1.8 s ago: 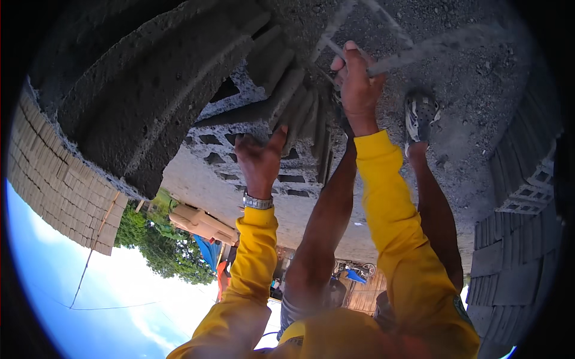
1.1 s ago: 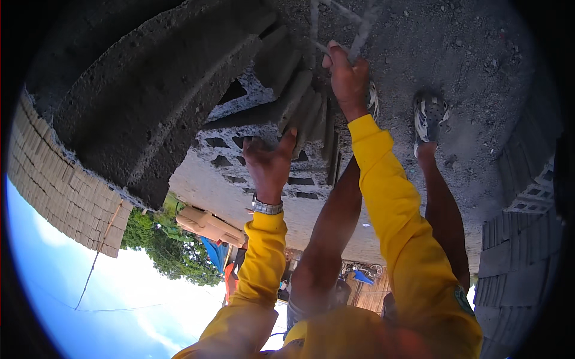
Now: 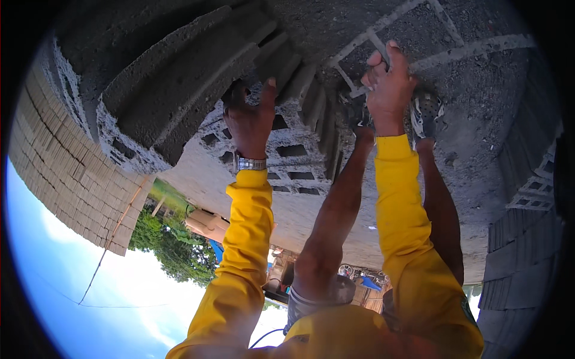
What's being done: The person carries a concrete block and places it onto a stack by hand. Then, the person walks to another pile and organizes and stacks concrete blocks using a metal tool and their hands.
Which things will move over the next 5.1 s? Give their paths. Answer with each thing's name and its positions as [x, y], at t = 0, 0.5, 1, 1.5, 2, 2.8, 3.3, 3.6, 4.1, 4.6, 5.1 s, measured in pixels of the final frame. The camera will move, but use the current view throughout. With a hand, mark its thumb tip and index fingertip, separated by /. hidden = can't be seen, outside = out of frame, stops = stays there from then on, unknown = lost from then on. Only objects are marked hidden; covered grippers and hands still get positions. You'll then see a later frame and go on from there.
ladder-shaped metal frame tool: [418, 43] [385, 0] [321, 2] [514, 49] [499, 35] hidden hidden hidden hidden hidden hidden
gray hollow concrete block: [232, 97] [250, 91] [266, 93] [177, 138] stops
gray hollow concrete block: [144, 117] [144, 117] [144, 117] [124, 156] [106, 170] [106, 152] [126, 156] [123, 160] stops
gray hollow concrete block: hidden hidden hidden [76, 111] [76, 111] [76, 111] [76, 111] [76, 111] [90, 108] [95, 91] [98, 73]
left hand: [268, 84]/[248, 84] [250, 99]/[251, 92] [257, 108]/[260, 91] [233, 137]/[227, 132] [184, 120]/[165, 144] [163, 107]/[168, 130] [166, 133]/[165, 142] [75, 82]/[81, 97] [133, 20]/[130, 62] outside/[125, 25] outside
right hand: [395, 45]/[380, 53] outside/[354, 6] [311, 17]/[304, 33] [490, 51]/[471, 61] [474, 53]/[453, 85] outside unknown

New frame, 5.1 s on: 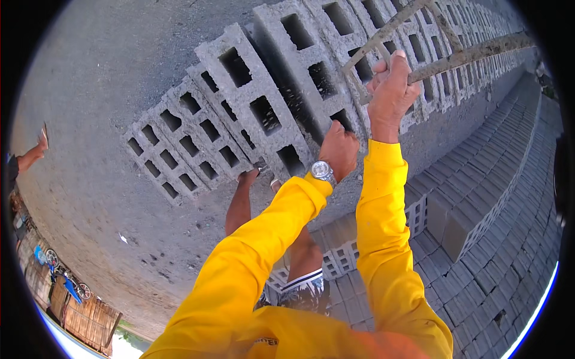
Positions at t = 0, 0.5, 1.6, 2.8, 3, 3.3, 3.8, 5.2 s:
ladder-shaped metal frame tool: [427, 40] [419, 60] [395, 1] outside [478, 58] [511, 124] [471, 163] [368, 173]
gray hollow concrete block: [322, 80] [322, 77] [319, 80] [326, 83] [319, 79] [327, 77] [304, 85] [324, 80]
left hand: [353, 149]/[343, 143] [352, 146]/[346, 145] [353, 142]/[347, 146] [353, 143]/[347, 145] [351, 145]/[343, 144] [351, 146]/[344, 141] [340, 159]/[332, 147] [332, 151]/[324, 144]
right hand: [403, 55]/[381, 68] [408, 72]/[382, 86] [369, 16]/[345, 34] outside/[348, 8] [434, 53]/[401, 66] [501, 146]/[463, 139] [443, 163]/[416, 170] [364, 166]/[355, 164]

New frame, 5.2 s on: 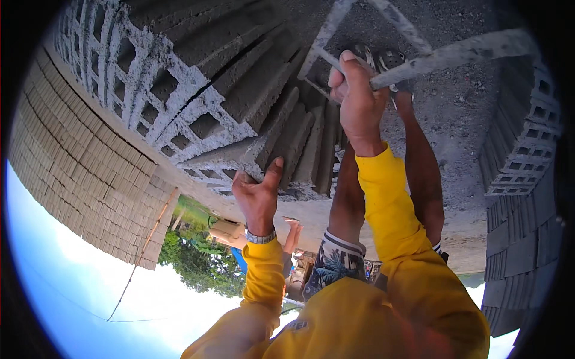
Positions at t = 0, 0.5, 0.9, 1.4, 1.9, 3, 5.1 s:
ladder-shaped metal frame tool: [373, 40] [396, 31] [390, 12] outside outside hidden hidden
gray hollow concrete block: [149, 112] [149, 112] [149, 112] [149, 112] [149, 112] [165, 104] [162, 106]
left hand: [279, 158]/[272, 162] [279, 146]/[268, 153] [246, 106]/[230, 128] [234, 126]/[217, 161] [235, 131]/[219, 163] [217, 34]/[210, 57] [236, 38]/[223, 61]
right hand: [344, 62]/[332, 84] [374, 51]/[364, 72] [371, 31]/[358, 54] outside outside/[308, 19] outside unknown

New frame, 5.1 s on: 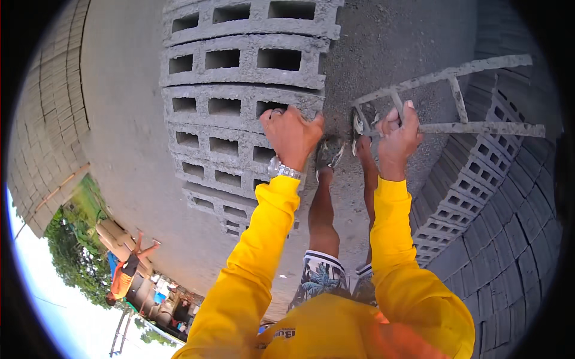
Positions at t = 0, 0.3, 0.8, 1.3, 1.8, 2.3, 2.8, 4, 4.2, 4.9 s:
ladder-shaped metal frame tool: [431, 103] [414, 94] [382, 74] [416, 76] [406, 51] [429, 66] [438, 55] hidden hidden outside
gray hollow concrete block: [225, 106] [211, 112] [212, 109] [219, 112] stops
gray hollow concrete block: [222, 59] [222, 59] [222, 59] [211, 65] [208, 67] [225, 62] [214, 67] stops
gray hollow concrete block: [231, 13] [231, 13] [231, 13] [231, 13] [231, 13] [231, 13] [221, 29] [250, 19] [255, 12] [257, 9]
left hand: [318, 116]/[297, 119] [291, 128]/[274, 135] [297, 130]/[280, 136] [302, 77]/[273, 78] [301, 83]/[282, 87] [313, 60]/[284, 56] [325, 35]/[298, 44] [341, 21]/[337, 28] [346, 16]/[342, 22] [337, 7]/[340, 10]
right hand: [412, 103]/[393, 116] [397, 97]/[382, 107] [370, 79]/[357, 92] [403, 78]/[388, 87] [393, 52]/[376, 61] [416, 66]/[405, 75] [426, 55]/[415, 62] unknown

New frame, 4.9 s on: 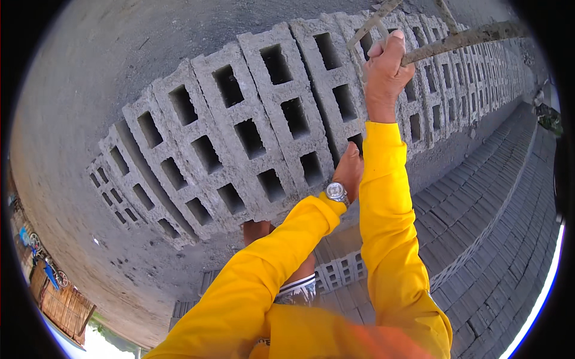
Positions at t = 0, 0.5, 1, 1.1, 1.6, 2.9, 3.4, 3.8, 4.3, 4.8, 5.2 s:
ladder-shaped metal frame tool: [422, 22] [392, 9] [511, 61] [495, 125] [471, 146] [402, 220] [390, 220] [380, 187] [395, 201] [400, 186] [395, 184]
gray hollow concrete block: [344, 102] [350, 104] [342, 101] [339, 101] [340, 98] [338, 95] [339, 93] [347, 95] [391, 102] [384, 91] [375, 91]
left hand: [369, 165]/[366, 165] [372, 157]/[375, 152] [362, 171]/[356, 167] [359, 171]/[354, 167] [365, 169]/[358, 168] [350, 170]/[341, 158] [334, 165]/[327, 160] [339, 169]/[334, 165] [372, 152]/[368, 133] [366, 149]/[362, 142] [369, 161]/[367, 143]
right hand: [398, 35]/[374, 49] [399, 18]/[378, 32] [537, 115]/[509, 108] [472, 121]/[441, 123] [447, 146]/[422, 157] [392, 217]/[381, 218] [387, 210]/[378, 207] [375, 184]/[365, 183] [390, 200]/[381, 196] [398, 182]/[389, 178] [389, 184]/[379, 181]

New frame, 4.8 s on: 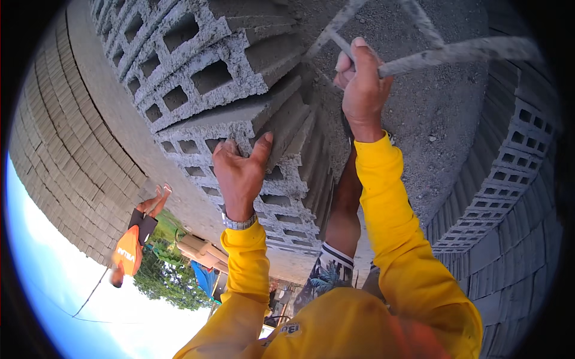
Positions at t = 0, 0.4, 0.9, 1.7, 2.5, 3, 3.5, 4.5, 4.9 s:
ladder-shaped metal frame tool: [382, 34] [390, 27] outside hidden [45, 210] [57, 203] [44, 155] outside outside
gray hollow concrete block: [190, 146] [197, 143] [214, 174] stops
gray hollow concrete block: [175, 98] [175, 98] [181, 98] [195, 143] stops
gray hollow concrete block: [149, 65] [149, 65] [149, 65] [178, 97] [189, 75] [192, 79] [197, 81] [165, 107] [166, 109]
left hand: [267, 136]/[252, 153] [282, 135]/[258, 137] [272, 53]/[249, 75] [278, 46]/[262, 60] [272, 29]/[272, 37] [273, 39]/[273, 47] [285, 49]/[280, 52] [251, 92]/[235, 112] [255, 99]/[226, 107]
right hand: [361, 47]/[347, 67] [379, 48]/[368, 69] [386, 18]/[376, 45] [50, 100]/[81, 92] [35, 224]/[52, 206] [46, 219]/[60, 199] [54, 147]/[76, 140] outside/[334, 2] outside

